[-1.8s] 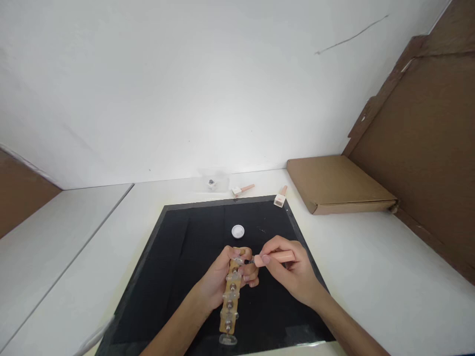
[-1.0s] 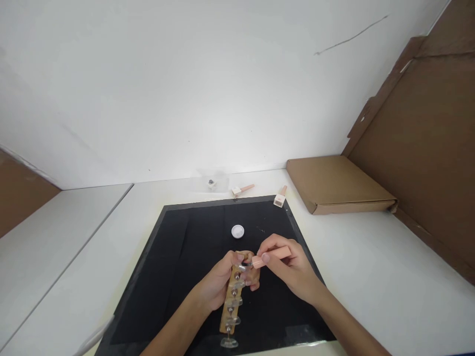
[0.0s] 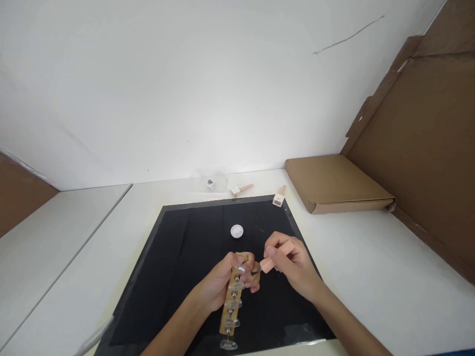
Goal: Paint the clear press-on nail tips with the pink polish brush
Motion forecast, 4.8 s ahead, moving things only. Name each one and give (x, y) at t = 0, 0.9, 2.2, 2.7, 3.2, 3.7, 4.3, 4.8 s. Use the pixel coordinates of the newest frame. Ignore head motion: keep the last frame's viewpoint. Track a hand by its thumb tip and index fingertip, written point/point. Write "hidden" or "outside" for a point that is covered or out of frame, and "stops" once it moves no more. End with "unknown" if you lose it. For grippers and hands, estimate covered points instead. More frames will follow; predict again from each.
wooden nail stand with clear nail tips: (234, 296) (234, 290) (232, 285) (234, 288) stops
pink-handled nail polish brush: (274, 259) (269, 248) (271, 252) (263, 252) (272, 250) (268, 252) (269, 250) (273, 249)
left hand: (247, 260)/(243, 271) (244, 249)/(239, 263) (240, 247)/(235, 260) (244, 248)/(242, 261) (242, 250)/(238, 261) (246, 253)/(243, 264) (248, 256)/(243, 268) (246, 253)/(241, 264)
right hand: (264, 244)/(268, 264) (264, 248)/(258, 242) (262, 249)/(269, 257) (257, 254)/(260, 255) (263, 248)/(269, 253) (258, 253)/(266, 256) (261, 249)/(267, 253) (265, 246)/(272, 250)

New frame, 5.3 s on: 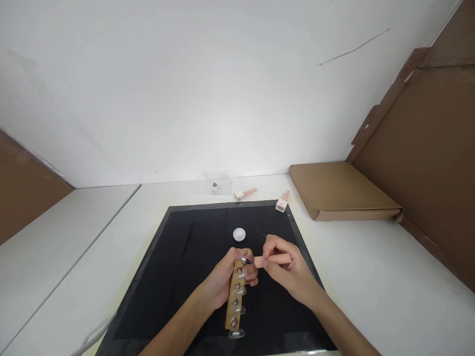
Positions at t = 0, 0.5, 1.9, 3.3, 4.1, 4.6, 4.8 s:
pink-handled nail polish brush: (270, 260) (268, 261) (273, 271) (273, 267) (269, 267) (262, 266) (260, 264)
right hand: (260, 260)/(270, 266) (260, 262)/(269, 271) (263, 270)/(277, 278) (263, 264)/(273, 273) (261, 267)/(271, 276) (256, 267)/(258, 273) (254, 268)/(254, 272)

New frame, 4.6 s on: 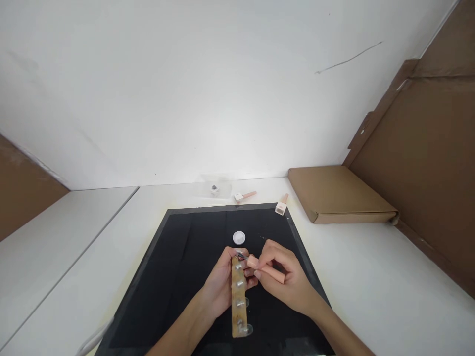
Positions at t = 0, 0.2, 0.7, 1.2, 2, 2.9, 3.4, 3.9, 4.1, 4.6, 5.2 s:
pink-handled nail polish brush: (263, 268) (262, 267) (263, 269) (267, 268) (270, 267) (268, 260) (266, 261) (267, 259) (267, 258) (269, 255) (269, 253)
left hand: (244, 252)/(241, 260) (245, 254)/(244, 261) (245, 254)/(245, 260) (244, 253)/(241, 260) (244, 252)/(240, 261) (248, 259)/(244, 268) (250, 260)/(247, 269) (248, 260)/(246, 269) (247, 260)/(245, 269) (243, 256)/(242, 266) (245, 259)/(241, 268)
right hand: (258, 269)/(260, 275) (256, 270)/(256, 275) (261, 271)/(259, 279) (265, 269)/(264, 282) (265, 266)/(268, 281) (268, 256)/(263, 262) (265, 260)/(259, 264) (264, 254)/(261, 261) (265, 252)/(262, 260) (265, 247)/(264, 256) (268, 245)/(265, 253)

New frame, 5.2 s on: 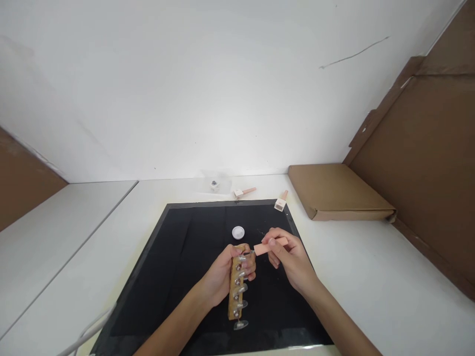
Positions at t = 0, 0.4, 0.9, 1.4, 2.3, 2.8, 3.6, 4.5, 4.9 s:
left hand: (244, 252)/(241, 260) (243, 251)/(242, 258) (242, 248)/(238, 257) (244, 251)/(242, 258) (245, 251)/(242, 258) (242, 250)/(241, 258) (240, 247)/(238, 256) (237, 236)/(244, 248) (241, 235)/(250, 249)
right hand: (267, 238)/(264, 246) (265, 236)/(264, 247) (271, 234)/(266, 244) (264, 240)/(261, 249) (264, 243)/(259, 250) (268, 235)/(264, 247) (272, 235)/(268, 246) (275, 232)/(270, 242) (263, 246)/(258, 248)

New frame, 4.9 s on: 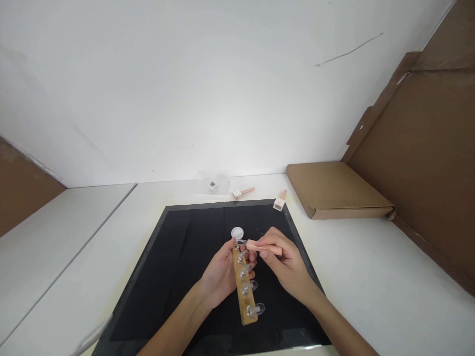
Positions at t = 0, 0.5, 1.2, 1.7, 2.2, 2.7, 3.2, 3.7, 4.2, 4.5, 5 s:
left hand: (238, 237)/(248, 252) (238, 236)/(244, 252) (237, 236)/(239, 252) stops

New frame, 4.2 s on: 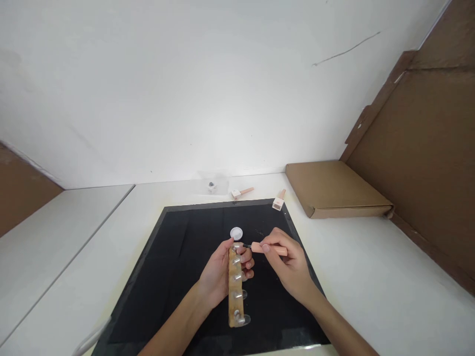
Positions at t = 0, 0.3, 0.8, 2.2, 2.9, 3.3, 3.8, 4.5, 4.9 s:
right hand: (263, 243)/(262, 254) (263, 243)/(261, 254) (263, 243)/(261, 254) (259, 249)/(257, 254) (256, 252)/(252, 254) (257, 254)/(254, 255) (259, 246)/(258, 259) (258, 248)/(255, 258) (263, 242)/(262, 255)

